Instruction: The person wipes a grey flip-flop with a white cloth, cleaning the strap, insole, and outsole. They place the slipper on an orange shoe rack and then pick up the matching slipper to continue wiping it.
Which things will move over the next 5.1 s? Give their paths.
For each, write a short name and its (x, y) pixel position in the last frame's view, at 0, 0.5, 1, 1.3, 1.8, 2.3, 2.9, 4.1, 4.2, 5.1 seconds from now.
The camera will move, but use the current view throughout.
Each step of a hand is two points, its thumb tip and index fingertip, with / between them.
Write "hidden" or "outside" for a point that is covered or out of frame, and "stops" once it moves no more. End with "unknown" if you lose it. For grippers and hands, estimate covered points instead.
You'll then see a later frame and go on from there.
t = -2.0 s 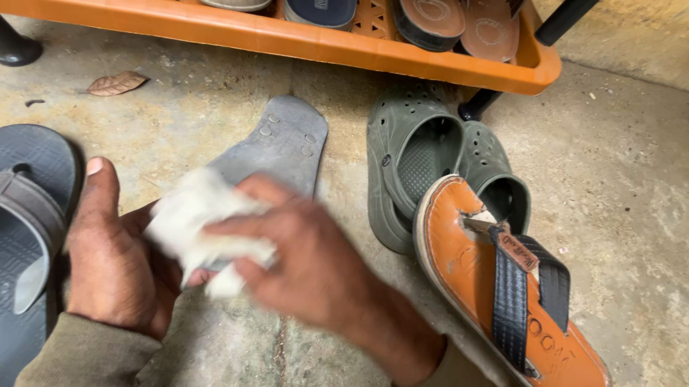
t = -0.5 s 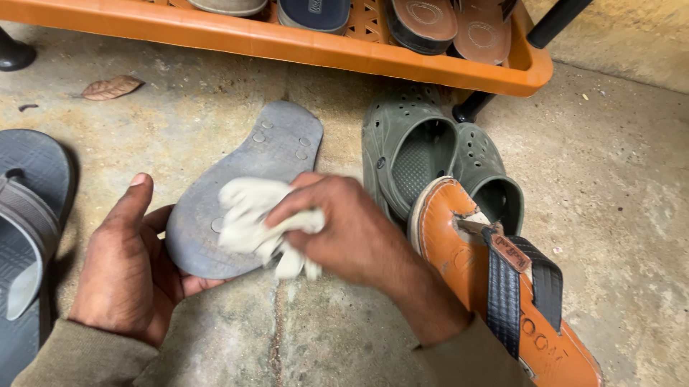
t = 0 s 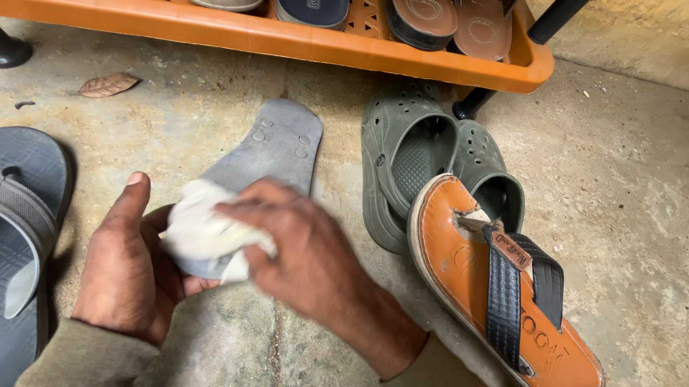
grey flip-flop: (248, 187) (246, 188) (251, 192) (251, 192) (253, 195) (254, 195) (254, 191) (257, 196) (259, 196) (254, 207)
white cloth: (211, 230) (199, 238) (242, 277) (216, 263) (211, 254) (212, 236) (218, 259) (290, 278) (241, 225) (260, 237)
left hand: (128, 181)/(196, 215) (102, 175)/(198, 208) (87, 166)/(211, 205) (100, 180)/(226, 204) (119, 179)/(206, 216) (130, 179)/(216, 213) (135, 181)/(216, 229) (125, 172)/(221, 218) (129, 173)/(227, 218) (219, 203)/(244, 225)
right hand: (252, 246)/(227, 212) (235, 264)/(210, 240) (283, 294)/(254, 286) (237, 280)/(192, 261) (231, 267)/(199, 241) (250, 257)/(223, 232) (244, 277)/(220, 256) (302, 283)/(284, 268) (264, 255)/(241, 231) (279, 246)/(256, 221)

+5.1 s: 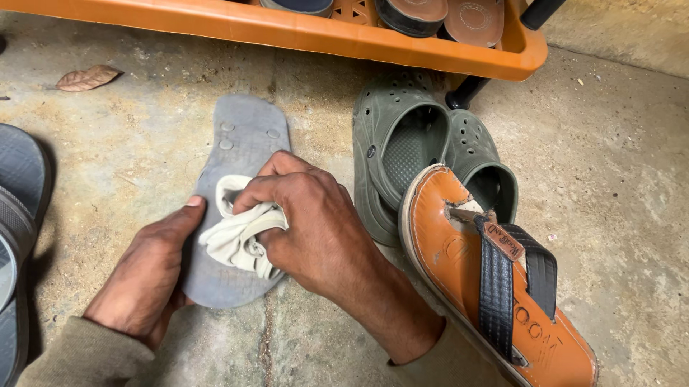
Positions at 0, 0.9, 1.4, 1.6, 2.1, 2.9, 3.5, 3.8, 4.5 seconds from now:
grey flip-flop: (239, 198) (175, 164) (172, 170) (174, 166) (178, 161) (193, 167) (195, 174) (184, 183) (182, 179)
white cloth: (243, 228) (258, 207) (281, 204) (228, 244) (220, 235) (265, 209) (259, 195) (251, 218) (244, 213)
left hand: (201, 193)/(229, 217) (175, 203)/(204, 208) (159, 195)/(195, 200) (160, 187)/(195, 195) (175, 180)/(212, 188) (181, 201)/(204, 203) (178, 205)/(197, 207) (166, 196)/(194, 232) (151, 193)/(180, 214)
right hand: (264, 238)/(239, 212) (257, 217)/(253, 191) (279, 214)/(274, 192) (242, 263)/(230, 237) (231, 254)/(216, 230) (263, 218)/(260, 200) (255, 211)/(241, 186) (247, 226)/(234, 205) (249, 227)/(232, 202)

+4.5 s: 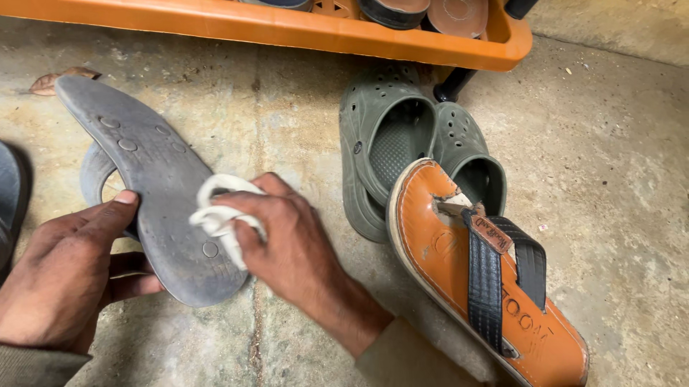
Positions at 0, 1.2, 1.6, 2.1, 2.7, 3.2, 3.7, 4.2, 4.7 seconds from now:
grey flip-flop: (162, 183) (167, 184) (158, 173) (163, 156) (185, 172) (198, 192) (191, 200) (189, 204) (191, 206)
white cloth: (226, 215) (238, 206) (213, 181) (274, 165) (275, 174) (257, 197) (209, 221) (224, 202) (242, 206)
left hand: (127, 198)/(161, 219) (148, 203)/(181, 218) (131, 197)/(164, 198) (134, 202)/(171, 198) (184, 211)/(209, 219) (192, 238)/(202, 249) (194, 263)/(195, 272) (197, 268)/(185, 285) (194, 266)/(187, 284)
right hand: (231, 229)/(212, 204) (243, 222)/(224, 197) (227, 203)/(204, 176) (274, 175)/(264, 151) (281, 183)/(268, 161) (264, 208)/(251, 185) (227, 240)/(203, 220) (237, 222)/(218, 197) (256, 223)/(240, 203)

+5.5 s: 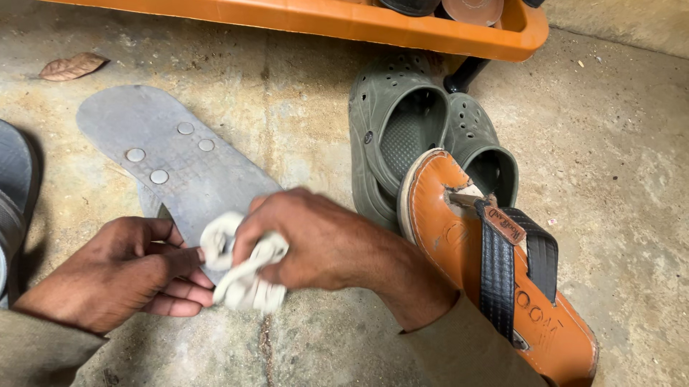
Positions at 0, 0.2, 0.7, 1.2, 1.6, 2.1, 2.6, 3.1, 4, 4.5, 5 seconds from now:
grey flip-flop: (196, 189) (198, 189) (201, 188) (197, 202) (211, 208) (215, 213) (214, 212) (211, 215) (218, 211) (222, 210) (215, 193)
white cloth: (243, 262) (257, 204) (229, 219) (218, 204) (258, 189) (272, 185) (275, 181) (256, 179) (270, 179) (257, 187) (234, 190)
left hand: (195, 254)/(194, 262) (200, 252)/(196, 265) (194, 255)/(200, 254) (211, 271)/(202, 279) (220, 279)/(198, 287) (226, 283)/(206, 293) (226, 282)/(205, 290) (224, 285)/(200, 290) (225, 279)/(208, 290) (218, 280)/(205, 285) (208, 263)/(214, 256)
right hand: (265, 279)/(247, 268) (258, 229)/(240, 197) (238, 252)/(218, 224) (229, 222)/(204, 193) (260, 202)/(239, 171) (277, 196)/(262, 170) (281, 190)/(266, 166) (264, 195)/(246, 169) (276, 205)/(256, 178) (275, 213)/(248, 192) (261, 221)/(229, 197)

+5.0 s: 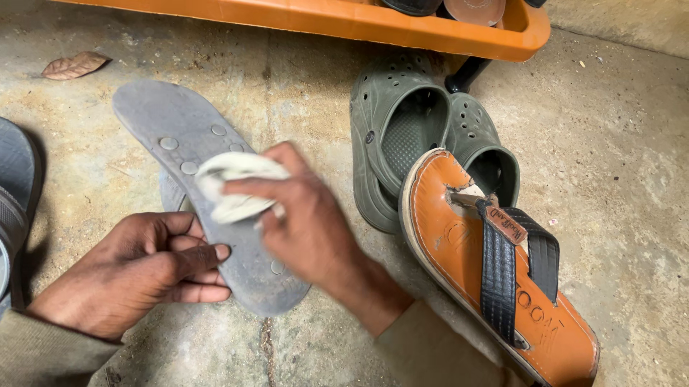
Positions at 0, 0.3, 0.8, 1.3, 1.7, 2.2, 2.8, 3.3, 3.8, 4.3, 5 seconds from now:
grey flip-flop: (219, 189) (208, 180) (206, 179) (212, 177) (210, 178) (209, 180) (206, 180) (212, 181) (205, 183) (220, 193) (250, 241)
white cloth: (237, 186) (243, 176) (264, 172) (294, 172) (285, 203) (297, 204) (248, 253) (250, 262) (271, 216) (245, 207) (278, 166)
left hand: (211, 258)/(217, 252) (210, 242)/(211, 244) (210, 238)/(212, 247) (209, 237)/(208, 245) (208, 237)/(210, 246) (205, 241)/(206, 249) (202, 246)/(206, 252) (205, 252)/(205, 258) (201, 243)/(204, 253) (213, 249)/(209, 250) (219, 300)/(199, 308)
right hand: (264, 217)/(233, 193) (256, 212)/(230, 184) (273, 202)/(252, 173) (304, 196)/(286, 174) (293, 226)/(279, 211) (310, 227)/(299, 191) (265, 266)/(243, 239) (263, 296)/(239, 274) (281, 241)/(263, 217) (256, 221)/(237, 192) (278, 172)/(281, 148)

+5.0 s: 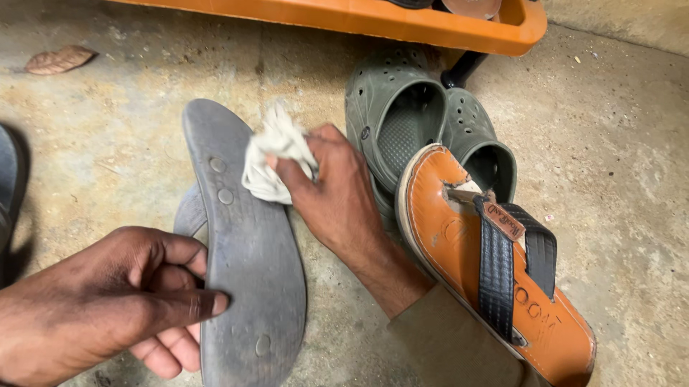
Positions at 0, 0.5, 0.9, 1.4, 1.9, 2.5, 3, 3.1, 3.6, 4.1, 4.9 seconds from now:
grey flip-flop: (248, 236) (272, 238) (286, 233) (278, 238) (275, 241) (264, 247) (258, 242) (261, 233) (252, 222) (251, 222) (246, 156)
white cloth: (276, 159) (253, 152) (246, 128) (243, 133) (241, 140) (274, 157) (304, 138) (285, 112) (237, 117) (274, 132) (324, 175)
left hand: (216, 298)/(196, 306) (226, 245)/(192, 229) (254, 235)/(263, 199) (242, 239)/(252, 205) (228, 238)/(233, 202) (252, 238)/(234, 213) (242, 253)/(246, 210) (244, 251)/(245, 204) (243, 236)/(239, 181) (240, 240)/(232, 188) (216, 237)/(218, 165)
right hand: (275, 166)/(279, 141) (247, 184)/(251, 159) (261, 172)/(236, 134) (271, 173)/(243, 136) (269, 182)/(245, 135) (297, 193)/(269, 147) (311, 174)/(289, 128) (309, 161)/(284, 106) (285, 181)/(246, 129) (305, 184)/(272, 131) (345, 145)/(326, 125)

